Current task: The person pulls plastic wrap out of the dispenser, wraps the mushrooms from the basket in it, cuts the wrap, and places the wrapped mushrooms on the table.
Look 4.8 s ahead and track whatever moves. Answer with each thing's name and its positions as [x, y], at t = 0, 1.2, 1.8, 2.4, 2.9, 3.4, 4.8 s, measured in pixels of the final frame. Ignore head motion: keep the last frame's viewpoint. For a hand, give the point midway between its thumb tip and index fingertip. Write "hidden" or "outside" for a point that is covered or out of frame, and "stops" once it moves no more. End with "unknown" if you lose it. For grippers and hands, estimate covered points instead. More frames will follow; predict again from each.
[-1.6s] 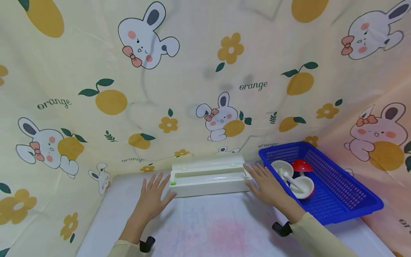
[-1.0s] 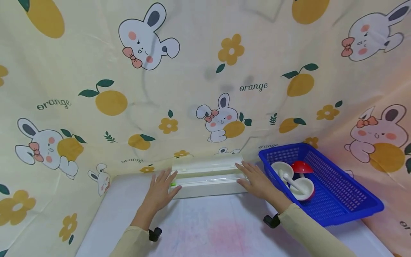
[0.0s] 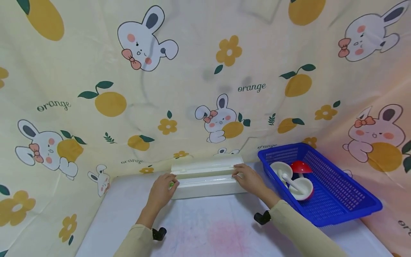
clear plastic wrap: [206, 180] [207, 176] [207, 174] [207, 171] [207, 168] [208, 165] [208, 154]
left hand: [182, 184] [182, 177] [181, 171] [180, 165] [179, 160] [177, 153] [173, 137]
right hand: [237, 177] [240, 170] [240, 165] [242, 159] [245, 153] [246, 147] [249, 128]

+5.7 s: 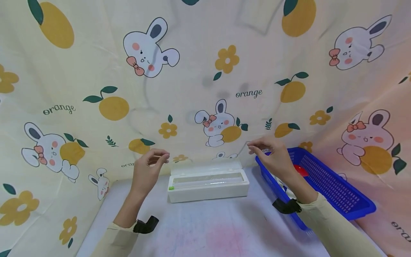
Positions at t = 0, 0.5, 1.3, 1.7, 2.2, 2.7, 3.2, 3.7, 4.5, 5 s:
clear plastic wrap: [208, 165] [209, 180] [211, 203] [212, 216] [213, 223] stops
left hand: [172, 155] [171, 182] [178, 229] [181, 247] [184, 250] [182, 248] [186, 250] [186, 247] stops
right hand: [253, 146] [257, 171] [261, 221] [258, 239] [255, 249] [256, 251] [262, 234] [291, 199] [306, 189] [305, 191]

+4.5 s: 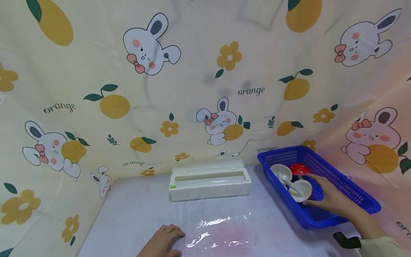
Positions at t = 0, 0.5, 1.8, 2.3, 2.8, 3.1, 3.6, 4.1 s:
red-capped toy mushroom with white stem: [297, 188] [297, 188] [296, 176] [276, 175] [246, 194] [232, 202] [221, 211] [215, 212]
right hand: [309, 189] [308, 191] [305, 180] [285, 178] [253, 194] [241, 201] [227, 210] [223, 212]

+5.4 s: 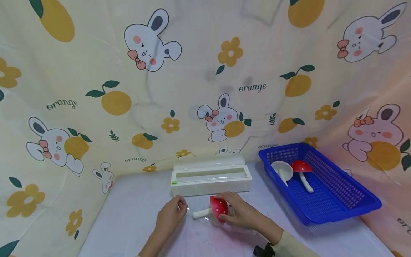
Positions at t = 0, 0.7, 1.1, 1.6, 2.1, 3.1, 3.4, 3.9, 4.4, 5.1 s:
clear plastic wrap: [211, 222] [214, 222] [217, 220] [215, 210] [211, 204] [211, 201] [210, 199] [207, 192] [206, 190] [205, 187]
red-capped toy mushroom with white stem: [213, 210] [213, 208] [213, 208] [213, 208] [213, 208] [212, 206] [212, 204] [211, 194] [211, 189] [209, 182]
left hand: [190, 206] [199, 212] [199, 212] [199, 212] [200, 212] [200, 213] [198, 210] [197, 199] [196, 190] [198, 187]
right hand: [220, 207] [228, 212] [245, 235] [244, 216] [232, 196] [230, 199] [229, 202] [228, 196] [223, 187] [220, 180]

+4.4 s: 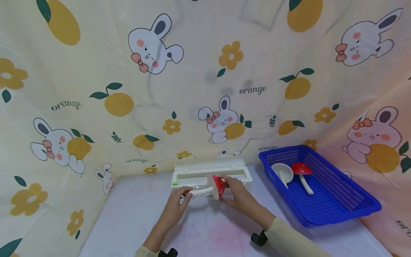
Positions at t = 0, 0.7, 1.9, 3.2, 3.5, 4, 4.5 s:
clear plastic wrap: [207, 191] [205, 188] [209, 170] [208, 169] [208, 177] [208, 191] [209, 198]
red-capped toy mushroom with white stem: [211, 190] [210, 183] [213, 160] [211, 158] [212, 171] [213, 193] [213, 203]
left hand: [197, 191] [199, 188] [199, 164] [197, 162] [197, 176] [199, 197] [200, 207]
right hand: [224, 188] [221, 181] [223, 160] [222, 158] [223, 170] [224, 192] [224, 201]

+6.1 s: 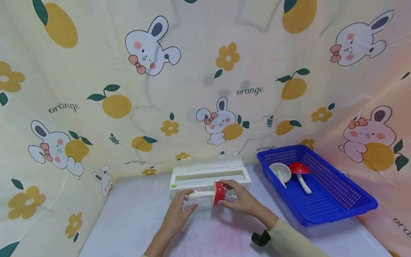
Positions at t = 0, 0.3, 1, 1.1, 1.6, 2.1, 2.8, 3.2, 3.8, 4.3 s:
clear plastic wrap: [207, 193] [208, 191] [207, 187] [208, 186] [206, 177] [206, 170] [205, 166] [206, 170] [206, 189] [206, 195]
red-capped toy mushroom with white stem: [212, 194] [212, 190] [211, 182] [211, 180] [211, 171] [209, 162] [209, 156] [209, 162] [211, 188] [211, 198]
left hand: [199, 197] [199, 194] [197, 184] [197, 182] [197, 175] [195, 165] [195, 159] [194, 166] [196, 191] [199, 201]
right hand: [222, 192] [222, 188] [221, 182] [221, 183] [220, 172] [219, 163] [219, 156] [219, 163] [220, 188] [221, 198]

